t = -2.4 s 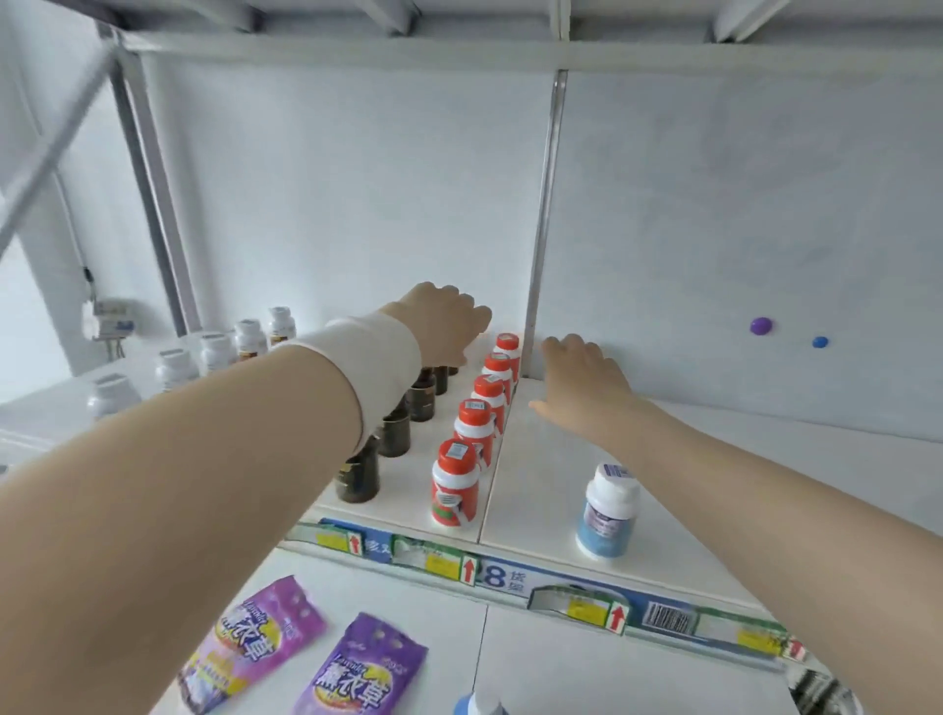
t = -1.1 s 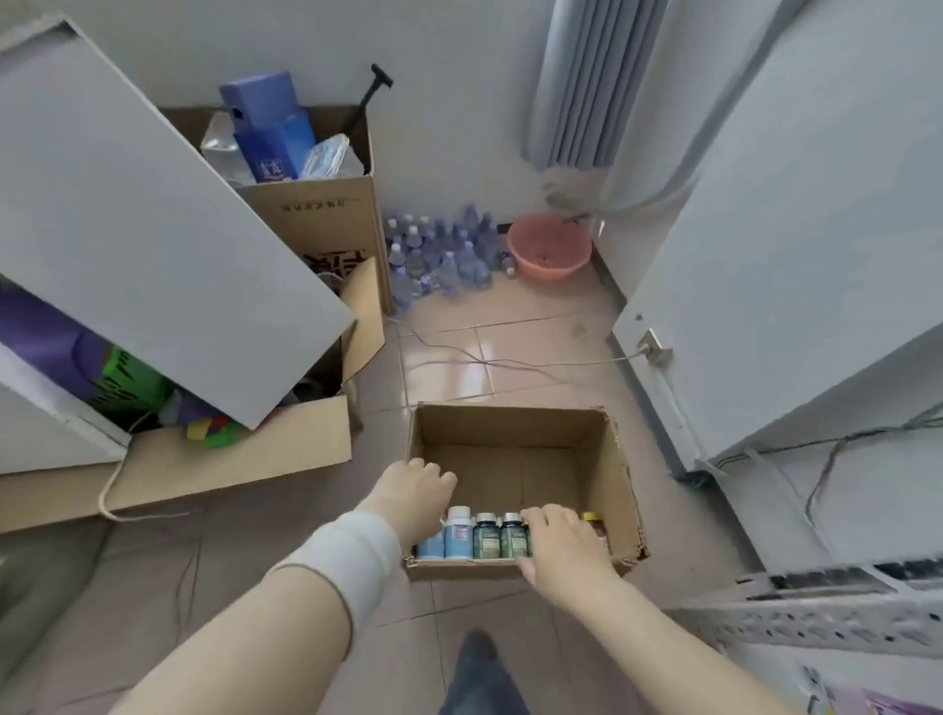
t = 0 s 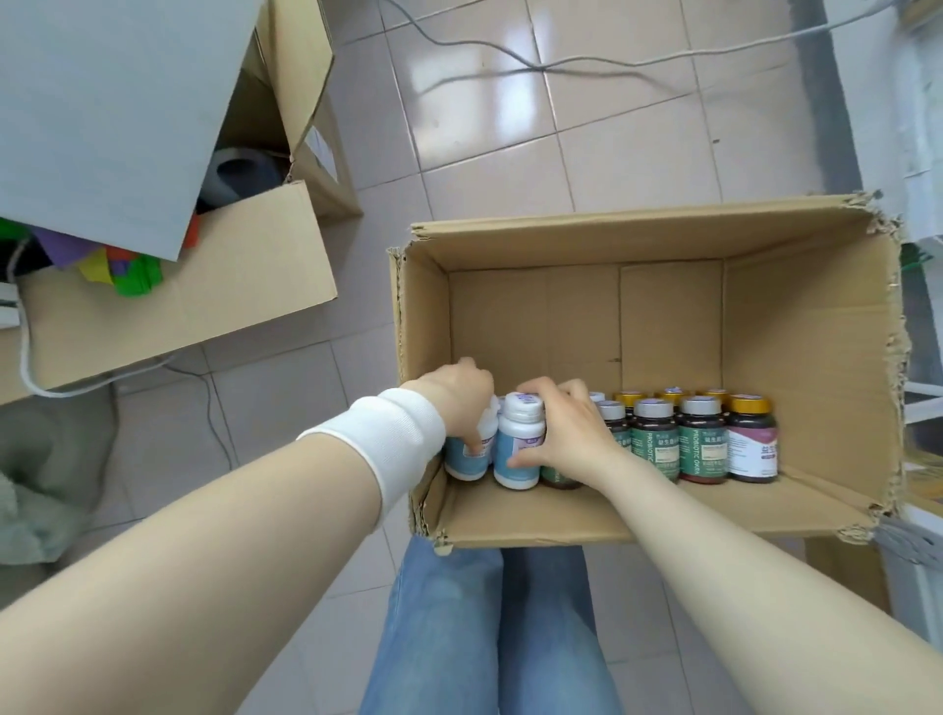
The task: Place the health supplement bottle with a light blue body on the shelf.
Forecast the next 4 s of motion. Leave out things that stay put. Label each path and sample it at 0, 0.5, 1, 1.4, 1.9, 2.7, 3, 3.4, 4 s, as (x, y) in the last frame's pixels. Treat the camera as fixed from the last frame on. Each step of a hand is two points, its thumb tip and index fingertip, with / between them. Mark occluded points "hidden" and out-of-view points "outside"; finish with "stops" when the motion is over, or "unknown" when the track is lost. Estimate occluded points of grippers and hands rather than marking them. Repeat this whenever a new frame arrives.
light blue bottle with white cap: (470, 447) (489, 406) hidden hidden hidden hidden hidden hidden hidden
light blue bottle with white cap: (519, 441) (590, 456) hidden hidden hidden hidden hidden hidden hidden
left hand: (483, 449)/(476, 396) (521, 420)/(521, 314) unknown
right hand: (505, 464)/(514, 392) (565, 478)/(597, 391) unknown

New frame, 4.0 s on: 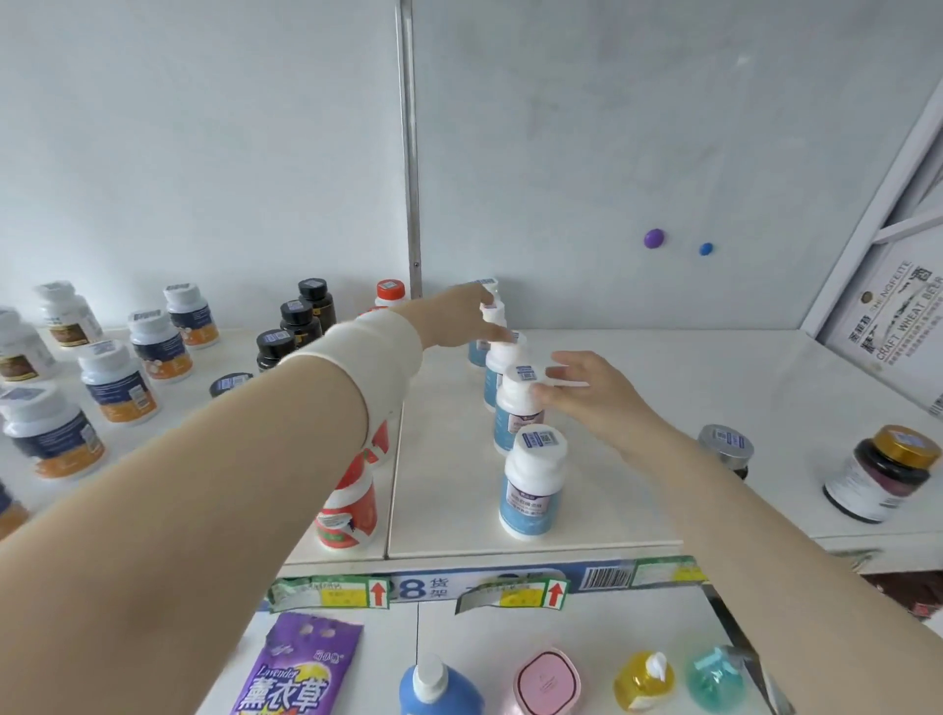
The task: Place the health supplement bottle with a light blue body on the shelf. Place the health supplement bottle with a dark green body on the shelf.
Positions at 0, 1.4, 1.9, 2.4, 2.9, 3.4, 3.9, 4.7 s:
dark green bottle with silver cap: outside outside outside outside outside outside outside (516, 509)
right hand: (526, 386)/(546, 353) outside outside outside outside outside outside outside/(654, 672)

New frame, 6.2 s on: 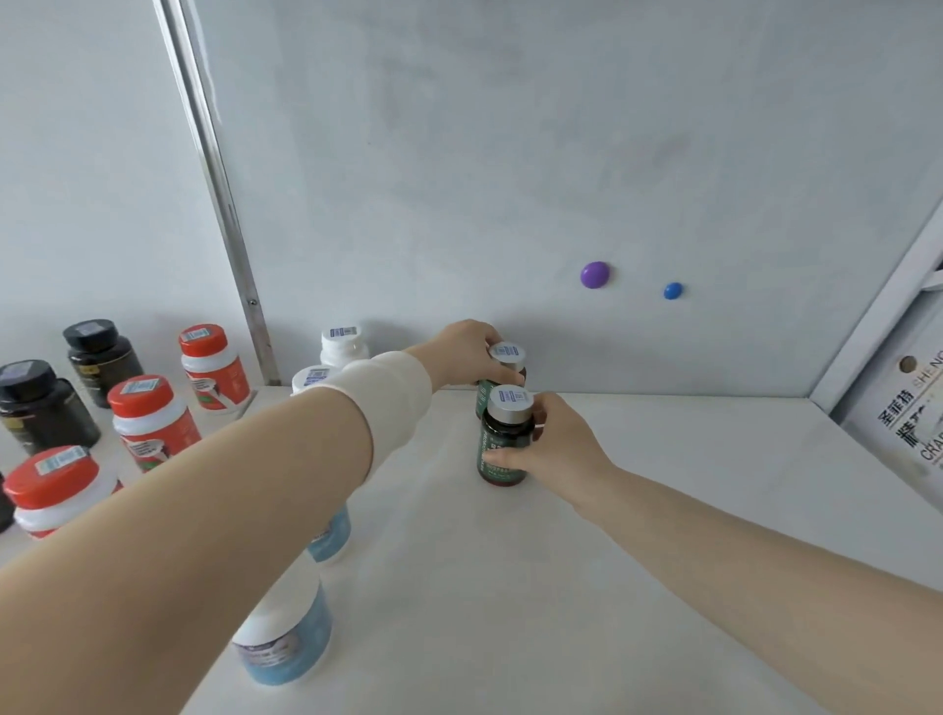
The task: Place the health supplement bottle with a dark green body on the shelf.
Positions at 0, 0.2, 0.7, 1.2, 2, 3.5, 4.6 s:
left hand: (521, 381)/(505, 361) (521, 381)/(501, 358) (393, 385)/(385, 320) unknown
right hand: (481, 454)/(508, 407) (483, 455)/(513, 406) (478, 457)/(516, 372) unknown

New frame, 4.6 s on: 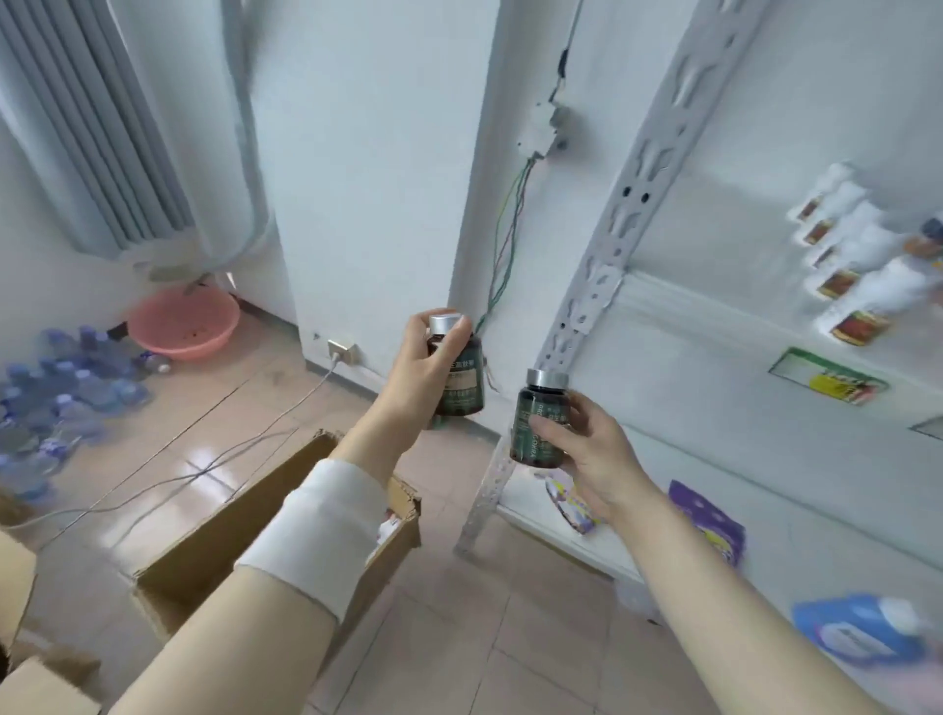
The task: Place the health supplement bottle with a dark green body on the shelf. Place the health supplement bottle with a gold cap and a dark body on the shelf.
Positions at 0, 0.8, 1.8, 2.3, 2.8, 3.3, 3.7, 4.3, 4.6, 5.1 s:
dark green bottle with silver cap: (457, 364) outside outside outside outside outside stops
dark green bottle with silver cap: (541, 419) outside outside outside outside outside stops
left hand: (462, 316)/(460, 317) outside outside outside outside outside outside outside/(932, 711) outside/(420, 663) (276, 670)/(247, 657)
right hand: (526, 427)/(532, 398) outside outside outside outside outside outside outside (601, 593)/(566, 538) (392, 534)/(382, 509)

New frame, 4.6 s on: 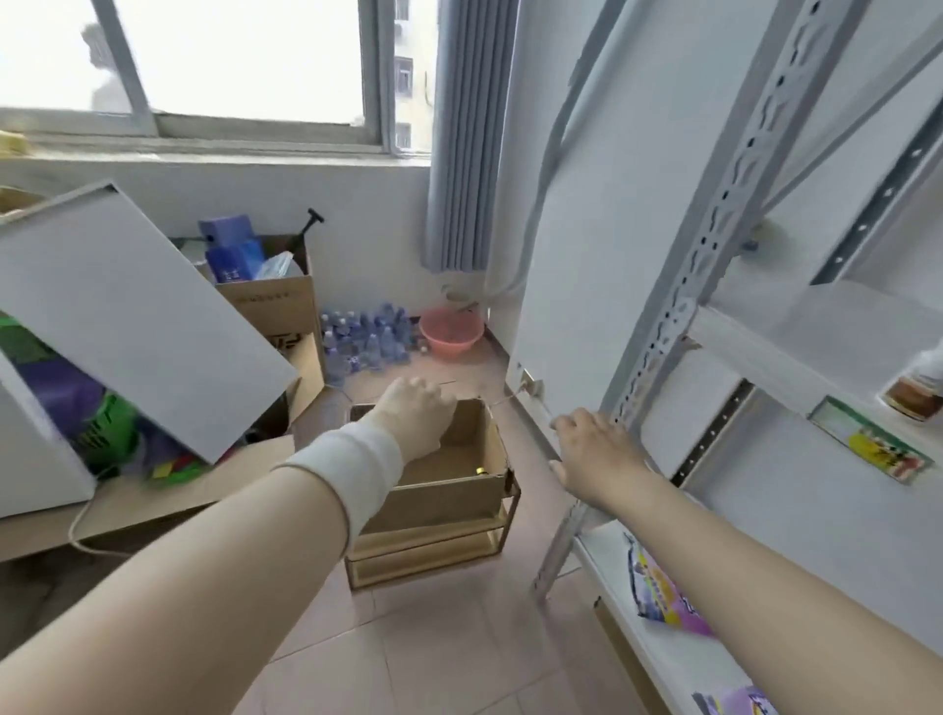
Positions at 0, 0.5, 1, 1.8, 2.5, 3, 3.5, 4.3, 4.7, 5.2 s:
dark bottle with gold cap: hidden (444, 488) (444, 488) (447, 497) (453, 376) (565, 330) outside hidden hidden hidden
dark bottle with gold cap: hidden (484, 478) (484, 478) (477, 483) (487, 384) (603, 371) hidden hidden hidden hidden
left hand: (440, 430)/(442, 397) (387, 449)/(380, 439) (431, 472)/(426, 468) (450, 485)/(441, 487) (454, 366)/(457, 363) (584, 310)/(591, 320) unknown
right hand: (554, 450)/(557, 417) (482, 439)/(487, 428) (474, 467)/(485, 465) (467, 485)/(485, 482) (477, 382)/(491, 386) (593, 365)/(607, 376) unknown

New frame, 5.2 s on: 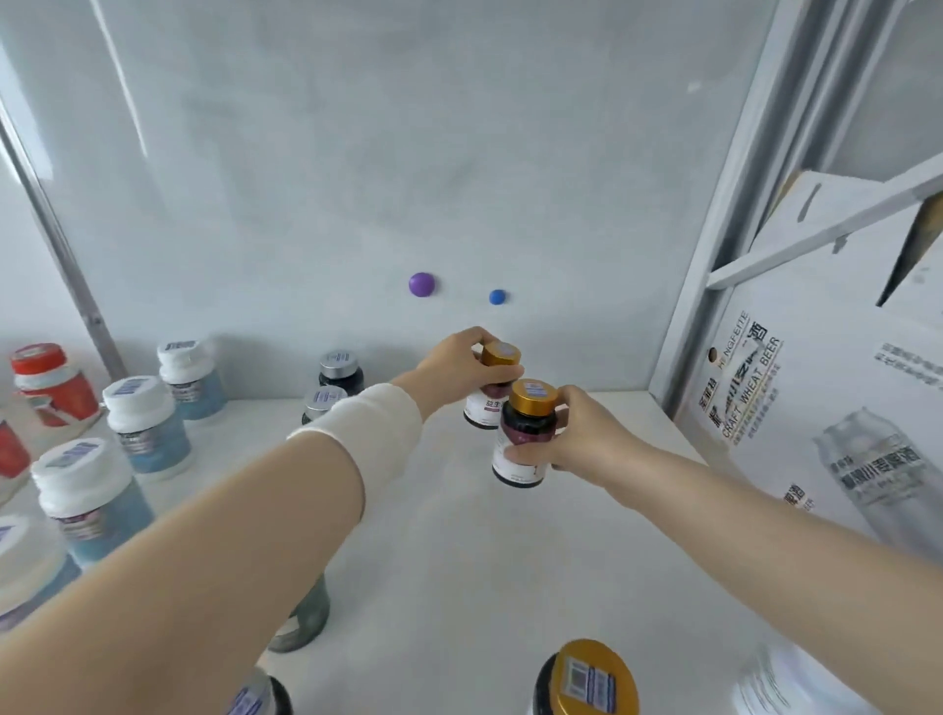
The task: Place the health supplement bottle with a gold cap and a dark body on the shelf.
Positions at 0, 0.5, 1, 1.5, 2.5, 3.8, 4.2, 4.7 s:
dark bottle with gold cap: (526, 433) (506, 425) (505, 421) hidden hidden hidden hidden hidden
left hand: (523, 372)/(503, 356) (512, 375)/(492, 360) (503, 355)/(472, 335) (258, 468)/(260, 381) unknown
right hand: (501, 450)/(527, 404) (485, 442)/(510, 404) (483, 430)/(529, 373) (335, 519)/(393, 423) unknown

